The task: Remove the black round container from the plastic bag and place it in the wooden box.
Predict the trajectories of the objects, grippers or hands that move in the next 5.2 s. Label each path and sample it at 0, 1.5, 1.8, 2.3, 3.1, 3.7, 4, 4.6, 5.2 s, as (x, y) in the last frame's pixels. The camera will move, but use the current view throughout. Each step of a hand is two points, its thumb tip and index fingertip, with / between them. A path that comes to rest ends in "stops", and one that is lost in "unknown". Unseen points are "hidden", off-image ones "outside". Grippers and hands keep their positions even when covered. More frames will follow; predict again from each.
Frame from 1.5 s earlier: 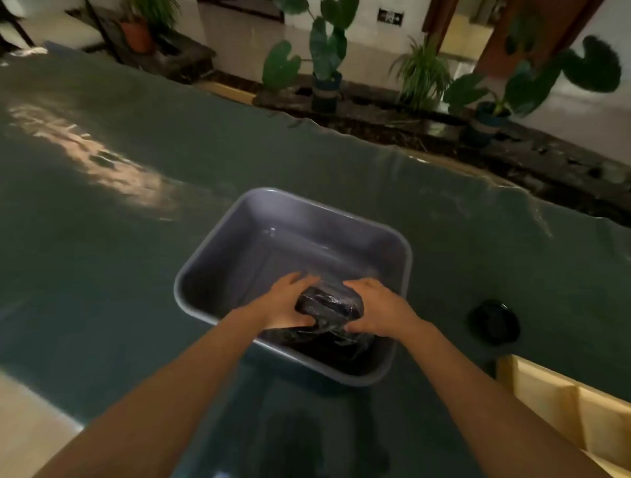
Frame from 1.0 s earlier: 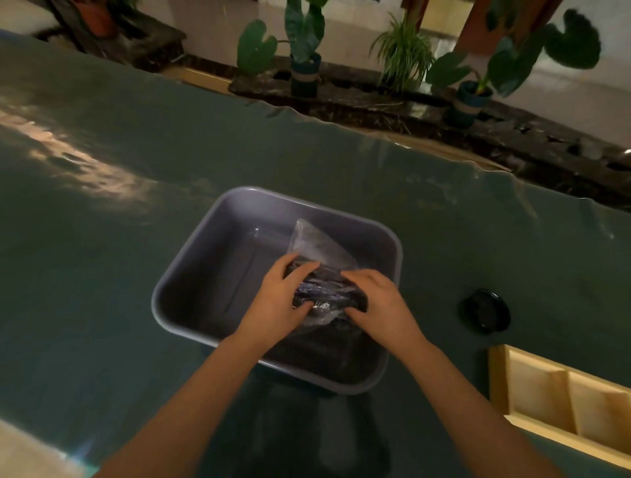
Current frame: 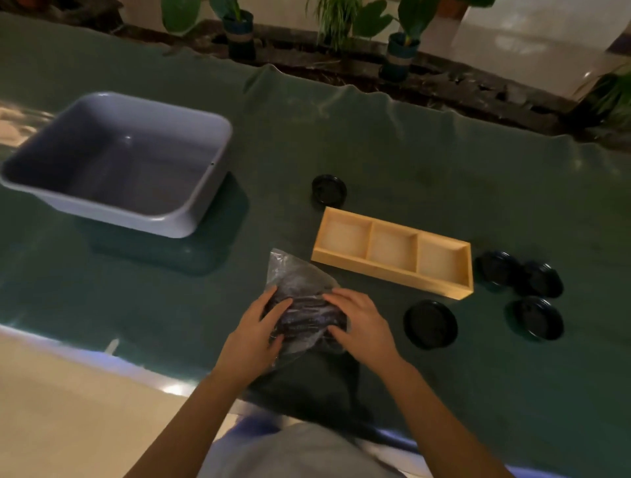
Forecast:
clear plastic bag: (301, 306) (335, 308) (337, 307) (343, 311) (346, 319) stops
left hand: (284, 333)/(286, 295) (318, 299)/(315, 275) (306, 294)/(313, 267) (294, 283)/(302, 259) (303, 300)/(303, 273) (304, 300)/(303, 279) (317, 307)/(304, 280) stops
right hand: (329, 326)/(324, 291) (382, 312)/(386, 306) (398, 319)/(387, 313) (392, 327)/(394, 319) (343, 323)/(350, 316) (342, 310)/(366, 296) (331, 317)/(339, 291) (334, 312)/(337, 293) (347, 312)/(361, 302)

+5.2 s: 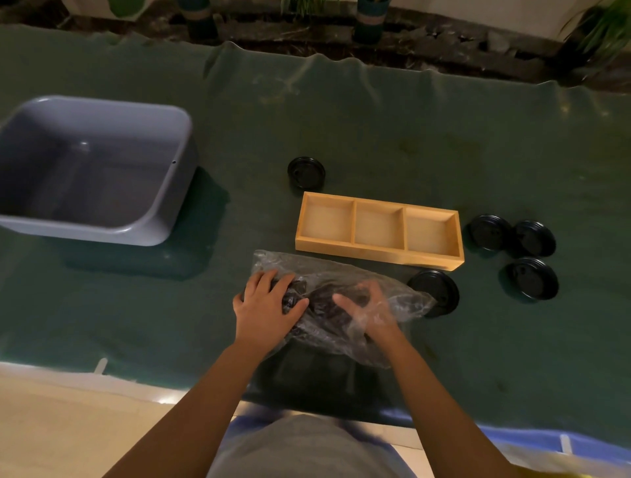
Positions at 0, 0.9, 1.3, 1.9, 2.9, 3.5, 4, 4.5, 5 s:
clear plastic bag: (333, 306) (343, 300) (346, 303) (345, 303) (346, 304) (335, 305) (319, 305) (325, 305) (332, 307)
stack of black round lids: (340, 307) (451, 231) (383, 168) (330, 212) (323, 216) stops
stack of black round lids: hidden hidden hidden hidden hidden (292, 302) (284, 305) (307, 300) (346, 306)
left hand: (303, 297)/(290, 272) (301, 293)/(282, 271) (303, 294)/(284, 271) (304, 294)/(285, 271) (304, 290)/(286, 258) (272, 322)/(267, 279) (267, 324)/(263, 280) (267, 320)/(262, 280) (272, 323)/(264, 282)
right hand: (337, 300)/(351, 286) (490, 238)/(472, 223) (407, 169)/(413, 167) (338, 201)/(338, 197) (336, 211)/(325, 195) (352, 326)/(338, 316) (270, 286)/(280, 293) (301, 287)/(303, 282) (346, 312)/(351, 299)

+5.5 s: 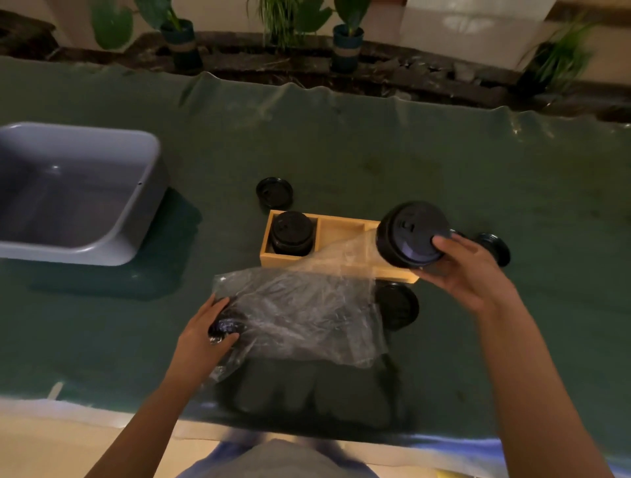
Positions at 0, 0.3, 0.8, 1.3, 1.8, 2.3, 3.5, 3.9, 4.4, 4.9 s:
clear plastic bag: (306, 310) (309, 317) (306, 317) (303, 322) (288, 324) (288, 336) (288, 349) (284, 330) stops
stack of black round lids: (413, 235) (372, 198) (339, 233) (339, 239) stops
short stack of black round lids: (229, 325) (231, 327) (231, 325) (230, 324) (221, 329) (238, 333) (394, 350) (377, 291) (403, 228) (392, 241)
left hand: (234, 338)/(227, 298) (239, 341)/(231, 298) (238, 340)/(229, 298) (238, 340)/(229, 297) (202, 314)/(200, 305) (225, 322)/(222, 316) (292, 373)/(296, 317) (328, 277)/(333, 258) (383, 224)/(385, 223) (384, 245)/(378, 249)
right hand: (428, 241)/(428, 233) (378, 200)/(381, 200) (346, 224)/(358, 228) (346, 237)/(347, 220) (304, 333)/(287, 315) (229, 317)/(242, 312) (403, 346)/(407, 328) (389, 291)/(397, 267) (415, 220)/(412, 214) (399, 233)/(396, 228)

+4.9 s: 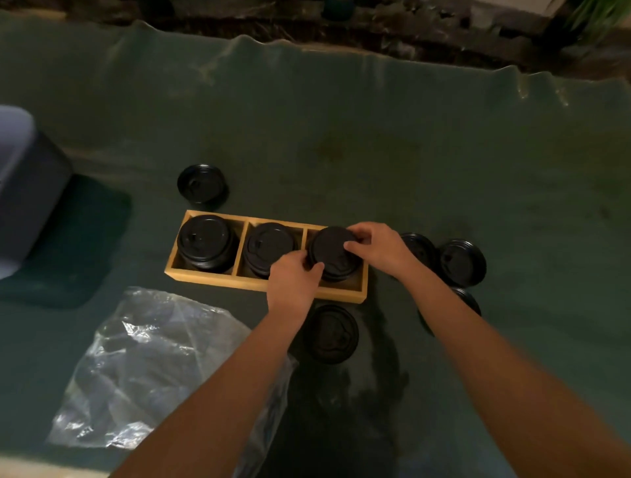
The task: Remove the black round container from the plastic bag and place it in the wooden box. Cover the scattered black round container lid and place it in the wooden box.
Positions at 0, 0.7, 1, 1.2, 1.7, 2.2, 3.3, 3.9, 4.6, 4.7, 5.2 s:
black round lid: (331, 333) (331, 333) (347, 341) (377, 335) (394, 324) (419, 313) (408, 286) hidden hidden hidden hidden
black round lid: (465, 304) (465, 304) (465, 304) (465, 304) (486, 309) (426, 319) (410, 284) hidden hidden hidden hidden
black round lid: (460, 262) (460, 262) (460, 262) (460, 262) (460, 262) (460, 262) (428, 273) (382, 275) hidden hidden hidden
black round lid: (417, 250) (417, 250) (417, 250) (417, 250) (417, 250) (417, 250) (417, 250) (409, 256) (373, 266) (343, 264) (140, 230)
left hand: (318, 261)/(314, 264) (312, 328)/(303, 319) (325, 329)/(325, 329) (351, 326)/(351, 327) (374, 324)/(370, 323) (406, 312)/(397, 298) (384, 271)/(393, 258) (364, 278)/(364, 253) (354, 271)/(345, 244) (328, 276)/(323, 245) (106, 248)/(100, 228)
right hand: (344, 243)/(344, 234) (467, 298)/(470, 290) (490, 325)/(496, 319) (480, 323)/(497, 316) (502, 323)/(506, 319) (439, 302)/(447, 308) (455, 276)/(455, 272) (430, 264)/(434, 260) (390, 246)/(396, 248) (360, 242)/(368, 245) (211, 176)/(228, 171)

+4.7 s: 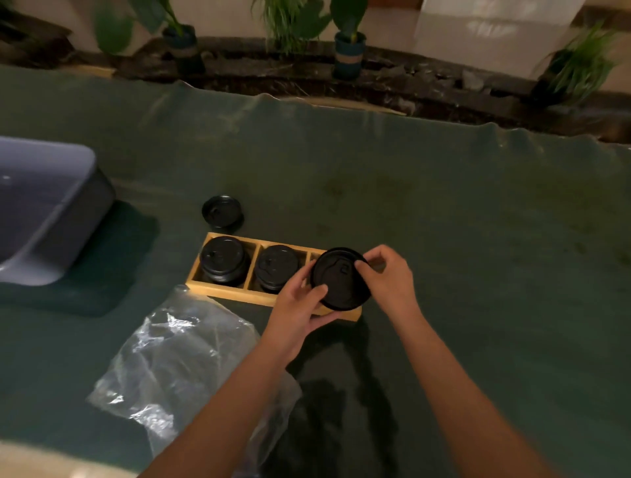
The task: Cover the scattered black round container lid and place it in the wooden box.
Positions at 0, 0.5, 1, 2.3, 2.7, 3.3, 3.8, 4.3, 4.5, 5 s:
black round lid: hidden hidden hidden hidden (164, 261) (218, 270) (332, 268) (333, 276) (332, 275) (330, 271)
black round lid: (340, 279) (172, 245) (154, 243) hidden hidden hidden hidden hidden hidden hidden
black round lid: (222, 212) (222, 212) (217, 191) (169, 251) hidden hidden hidden hidden hidden hidden
left hand: (327, 286)/(324, 261) (147, 257)/(142, 241) (132, 249)/(129, 238) (149, 253)/(165, 228) (138, 279)/(154, 249) (198, 269)/(202, 255) (316, 271)/(319, 271) (319, 282)/(320, 289) (320, 280)/(314, 282) (169, 306)/(161, 297)
right hand: (355, 260)/(361, 263) (233, 205)/(247, 201) (236, 198)/(238, 196) (207, 248)/(202, 227) (194, 237)/(176, 244) (229, 270)/(246, 251) (344, 264)/(347, 252) (340, 270)/(345, 257) (341, 267)/(348, 254) (267, 324)/(272, 312)

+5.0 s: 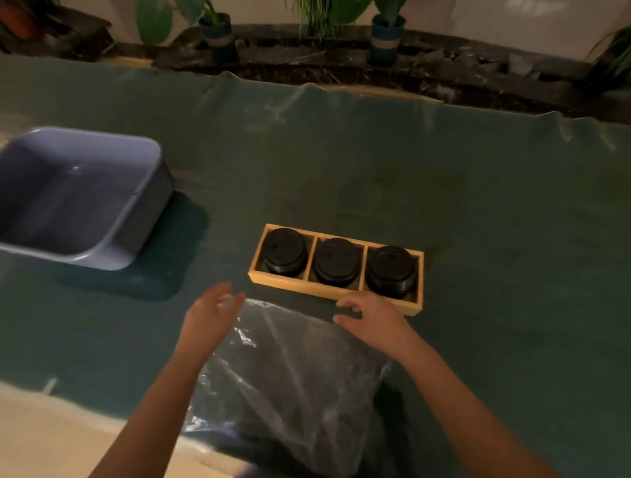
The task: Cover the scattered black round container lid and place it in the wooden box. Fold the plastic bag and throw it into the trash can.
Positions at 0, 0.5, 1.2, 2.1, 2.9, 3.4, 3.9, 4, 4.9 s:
clear plastic bag: (291, 379) (270, 375) (273, 209) (269, 251) (250, 253) (255, 248) (236, 241) (248, 228) (242, 260)
left hand: (241, 295)/(230, 286) (197, 358)/(199, 354) (186, 163)/(239, 170) (213, 200)/(223, 124) (223, 225)/(169, 84) (181, 229)/(137, 120) (197, 244)/(202, 173) (201, 241)/(210, 178) (207, 261)/(192, 182)
right hand: (333, 316)/(336, 304) (322, 327)/(323, 335) (379, 261)/(364, 280) (333, 284)/(403, 190) (300, 228)/(291, 232) (334, 245)/(357, 220) (295, 274)/(307, 208) (316, 267)/(318, 214) (276, 256)/(277, 251)

